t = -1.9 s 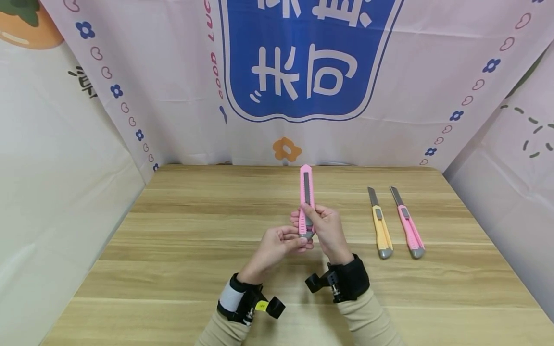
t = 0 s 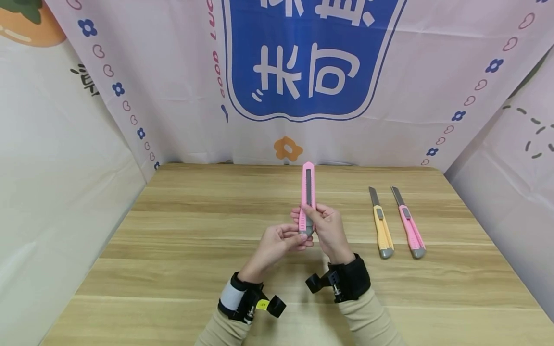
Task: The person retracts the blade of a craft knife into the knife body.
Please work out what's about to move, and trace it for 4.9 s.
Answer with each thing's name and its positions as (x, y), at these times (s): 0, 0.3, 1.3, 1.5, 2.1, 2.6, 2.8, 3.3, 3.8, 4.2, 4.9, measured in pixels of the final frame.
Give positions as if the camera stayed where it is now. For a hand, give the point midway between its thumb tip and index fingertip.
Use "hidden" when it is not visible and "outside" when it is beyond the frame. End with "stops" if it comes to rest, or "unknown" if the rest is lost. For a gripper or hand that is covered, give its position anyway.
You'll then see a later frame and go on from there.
pink craft knife: (307, 200) (307, 200) (310, 200) (311, 199) (313, 199) (325, 200) (331, 203) (344, 216) (346, 221) stops
right hand: (293, 203) (293, 204) (298, 204) (299, 203) (299, 207) (312, 206) (318, 209) (333, 224) (336, 230) stops

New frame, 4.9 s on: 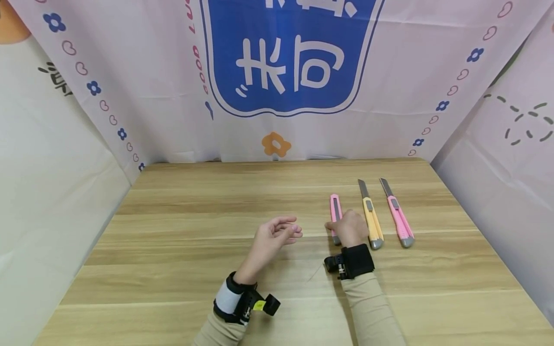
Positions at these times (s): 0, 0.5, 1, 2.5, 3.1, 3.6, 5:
yellow craft knife: (372, 219) (372, 219) (372, 219) (372, 219) (372, 219) (373, 217) (341, 197)
right hand: (325, 226) (325, 227) (326, 226) (363, 230) (363, 230) (365, 227) (331, 205)

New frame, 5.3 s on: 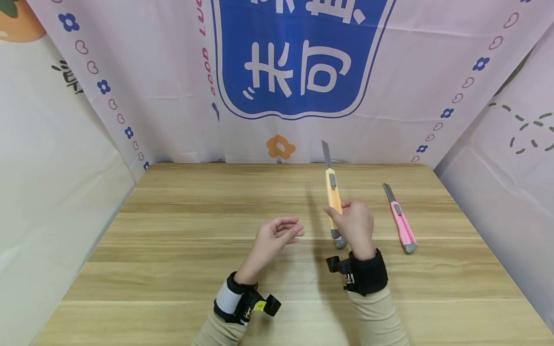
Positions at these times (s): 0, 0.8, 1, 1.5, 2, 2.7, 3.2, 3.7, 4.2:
yellow craft knife: (334, 200) (315, 202) (311, 203) (306, 202) (303, 201) (312, 213) (315, 217) stops
left hand: (291, 224) (298, 228) (300, 231) (299, 232) (296, 232) (303, 245) (304, 250) stops
right hand: (325, 207) (305, 211) (301, 212) (297, 214) (296, 209) (299, 196) (301, 198) stops

